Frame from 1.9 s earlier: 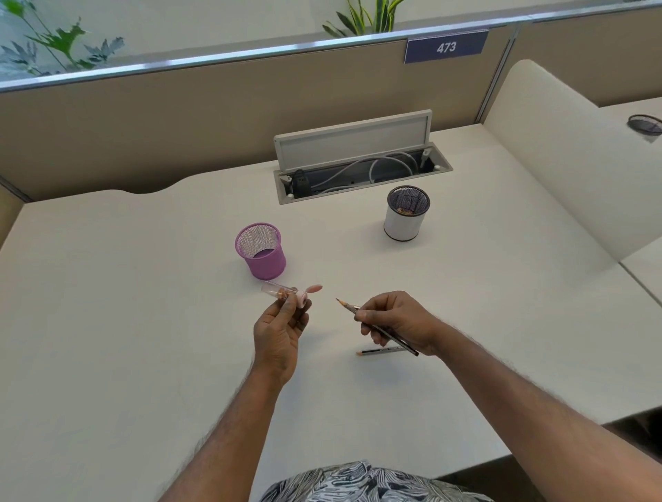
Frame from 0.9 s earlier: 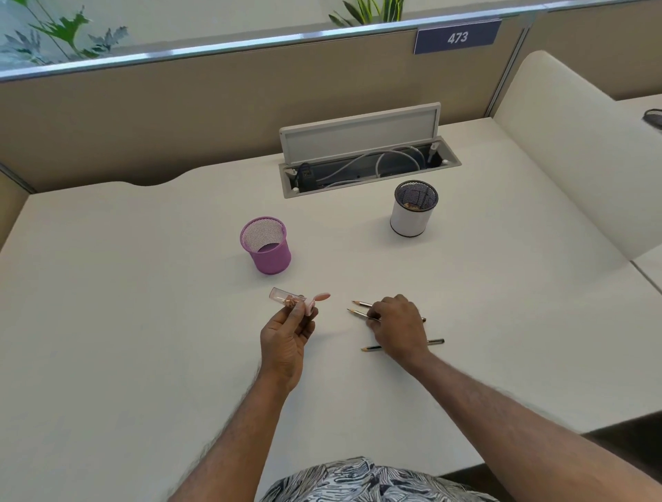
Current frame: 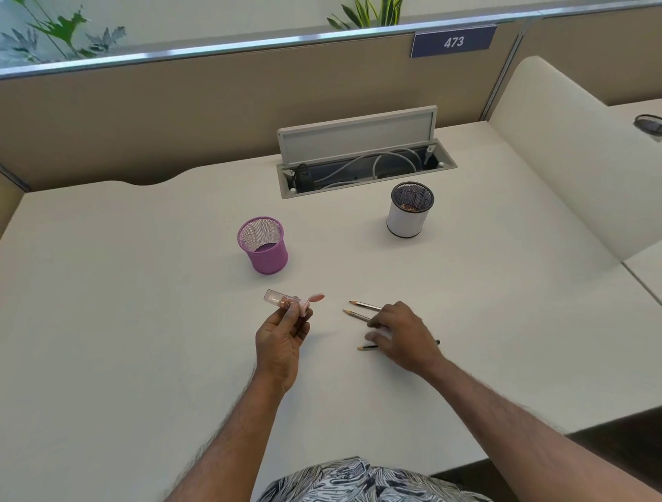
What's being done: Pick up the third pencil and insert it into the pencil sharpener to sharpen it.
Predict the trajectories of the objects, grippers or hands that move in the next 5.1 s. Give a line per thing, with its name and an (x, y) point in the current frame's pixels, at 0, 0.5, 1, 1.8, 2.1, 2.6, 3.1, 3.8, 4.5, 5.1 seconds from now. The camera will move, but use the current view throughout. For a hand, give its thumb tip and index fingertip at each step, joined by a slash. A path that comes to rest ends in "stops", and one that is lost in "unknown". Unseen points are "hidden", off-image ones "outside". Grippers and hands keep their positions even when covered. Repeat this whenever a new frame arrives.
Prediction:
pink pencil sharpener: (302, 305) (309, 300) (315, 298) (322, 295) (326, 296) (321, 295) (328, 296) (324, 296) (328, 297) (320, 294)
clear sharpener shavings container: (278, 298) (285, 294) (290, 292) (297, 284) (301, 284) (295, 288) (303, 283) (297, 293) (304, 284) (294, 287)
black and silver striped pencil: (372, 347) (365, 331) (352, 312) (356, 312) (370, 332) (350, 307) (358, 323) (350, 303) (362, 328) (352, 311)
left hand: (294, 306)/(302, 300) (302, 302)/(311, 296) (312, 299)/(322, 297) (317, 296)/(326, 294) (321, 297)/(331, 293) (319, 294)/(327, 293) (322, 299)/(333, 295) (322, 296)/(331, 297) (324, 299)/(338, 294) (319, 294)/(333, 292)
right hand: (367, 333)/(370, 326) (364, 328)/(365, 328) (339, 307)/(341, 303) (345, 307)/(340, 308) (344, 323)/(340, 322) (349, 307)/(358, 311) (347, 316)/(354, 323) (353, 301)/(359, 297) (346, 315)/(349, 331) (355, 309)/(364, 314)

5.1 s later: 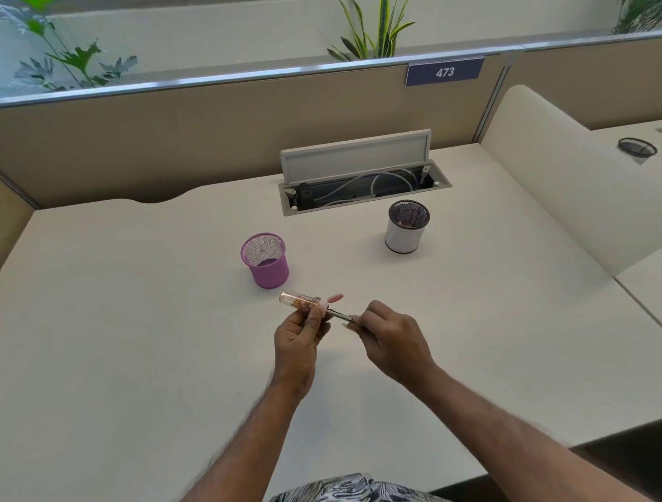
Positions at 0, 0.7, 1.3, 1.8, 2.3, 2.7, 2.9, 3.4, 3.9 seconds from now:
right hand: (354, 322)/(363, 326) (345, 344)/(355, 335) (350, 320)/(361, 326) (349, 329)/(352, 342) (354, 319)/(360, 320) (350, 326)/(359, 329) (350, 325)/(360, 330) (350, 335)/(360, 325) (350, 326)/(358, 330)

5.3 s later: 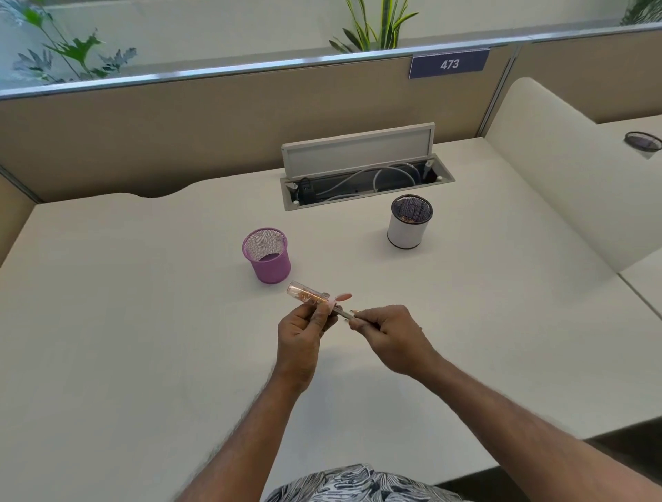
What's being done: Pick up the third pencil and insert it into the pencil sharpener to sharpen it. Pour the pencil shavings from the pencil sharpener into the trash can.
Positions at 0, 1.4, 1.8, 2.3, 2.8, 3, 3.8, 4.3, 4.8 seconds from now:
pink pencil sharpener: (329, 302) (332, 301) (329, 298) (333, 301) (296, 286) (298, 293) (296, 311) (296, 315) (304, 319)
clear sharpener shavings container: (304, 293) (308, 287) (306, 284) (309, 289) (273, 278) (274, 285) (272, 304) (272, 308) (283, 312)
black and silver striped pencil: (357, 318) (362, 327) (354, 318) (361, 327) (381, 331) (381, 329) (363, 345) (361, 342) (373, 351)
left hand: (326, 301)/(341, 304) (329, 300)/(341, 297) (326, 298)/(337, 296) (329, 303)/(341, 299) (290, 289)/(303, 284) (292, 295)/(304, 289) (288, 314)/(300, 308) (289, 317)/(300, 312) (301, 316)/(289, 308)
right hand: (354, 320)/(372, 338) (350, 325)/(348, 332) (349, 320)/(353, 329) (354, 321)/(353, 338) (367, 317)/(361, 334) (367, 318)/(363, 326) (360, 347)/(365, 347) (362, 345)/(368, 345) (372, 340)/(374, 336)

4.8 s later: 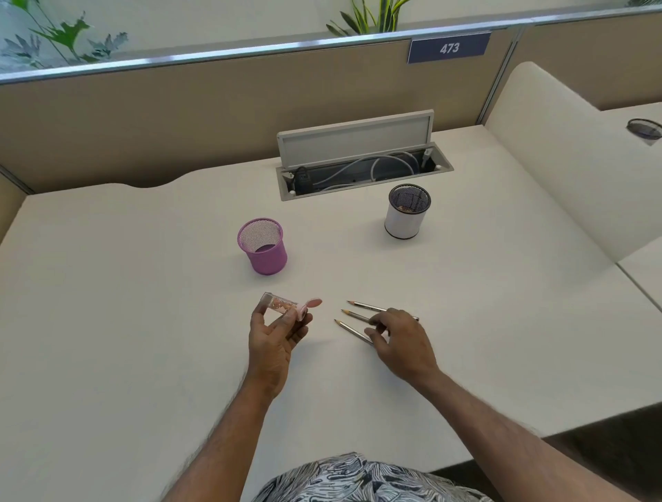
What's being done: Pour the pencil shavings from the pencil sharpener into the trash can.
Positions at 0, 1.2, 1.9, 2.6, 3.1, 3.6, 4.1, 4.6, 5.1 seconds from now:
pink pencil sharpener: (300, 311) (337, 264) (357, 276) (380, 256) (411, 201) (417, 185) (410, 184) stops
clear sharpener shavings container: (278, 303) (329, 277) (350, 303) hidden hidden hidden (420, 187) stops
left hand: (297, 307)/(285, 299) (318, 283)/(322, 271) (345, 294)/(350, 279) (386, 254)/(377, 250) (413, 200)/(411, 201) (421, 180)/(420, 184) (410, 178)/(409, 177) (413, 184)/(407, 183) (412, 175)/(411, 180)
right hand: (368, 331)/(371, 326) (344, 275)/(342, 260) (358, 274)/(349, 272) (379, 263)/(374, 257) (407, 208)/(410, 203) (417, 187)/(417, 190) (421, 194)/(423, 178) (417, 189)/(418, 180) (424, 188)/(415, 178)

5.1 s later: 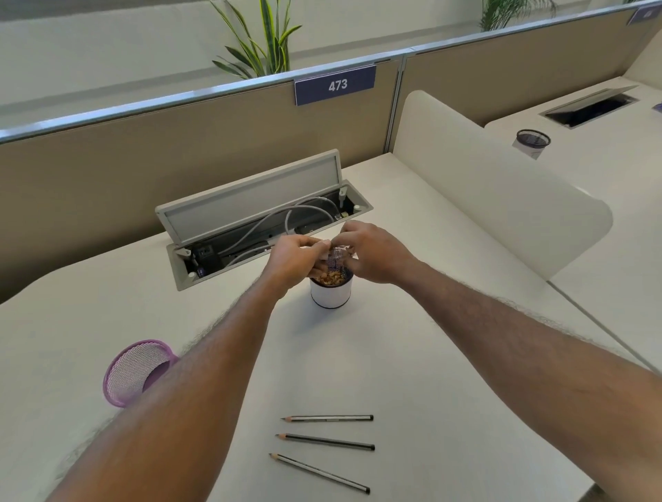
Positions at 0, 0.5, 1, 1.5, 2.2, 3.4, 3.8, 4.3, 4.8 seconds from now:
pink pencil sharpener: (325, 250) (317, 258) (313, 260) (308, 261) (310, 263) (313, 256) stops
clear sharpener shavings container: (340, 253) (346, 251) (342, 242) (335, 244) (338, 239) (350, 241) (337, 245) (337, 243) (342, 247)
left hand: (325, 243)/(326, 245) (318, 245)/(318, 249) (311, 249)/(312, 249) (307, 248)/(309, 251) (307, 252)/(311, 254) (301, 252)/(312, 252) (305, 253)/(318, 255) (307, 252)/(319, 254) (310, 243)/(316, 257)
right hand: (343, 256)/(330, 245) (337, 259)/(336, 244) (334, 261)/(332, 229) (331, 260)/(332, 220) (332, 253)/(337, 222) (344, 247)/(338, 239) (323, 256)/(328, 244) (329, 253)/(332, 243) (337, 252)/(335, 242)

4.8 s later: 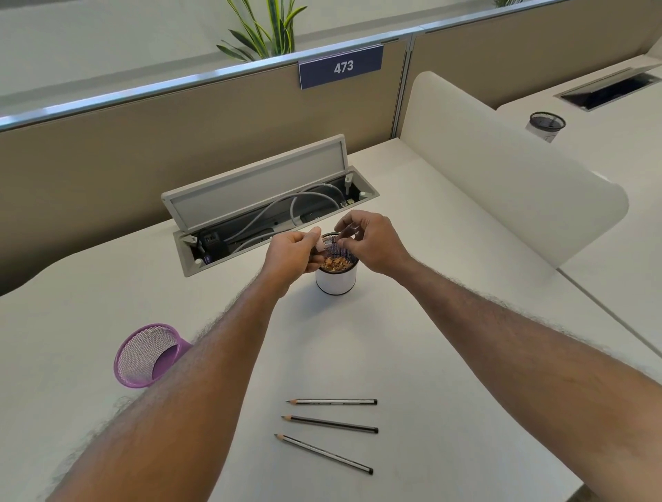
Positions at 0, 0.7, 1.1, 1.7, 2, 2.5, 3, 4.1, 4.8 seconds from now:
pink pencil sharpener: (320, 243) (326, 234) (324, 239) (323, 233) (317, 233) (318, 240) (323, 241) (285, 260) (273, 309)
clear sharpener shavings container: (346, 233) (347, 238) (348, 241) (348, 240) (354, 224) (354, 213) (341, 223) (307, 248) (297, 299)
left hand: (314, 229)/(320, 243) (329, 229)/(327, 225) (329, 230)/(326, 232) (325, 232)/(323, 223) (313, 238)/(315, 225) (310, 241)/(321, 233) (314, 245)/(319, 236) (271, 250)/(289, 260) (275, 310)/(282, 304)
right hand: (341, 238)/(339, 228) (332, 241)/(330, 234) (335, 243)/(333, 237) (343, 244)/(333, 232) (354, 230)/(343, 219) (348, 205)/(357, 196) (332, 223)/(339, 207) (298, 257)/(302, 242) (290, 313)/(290, 291)

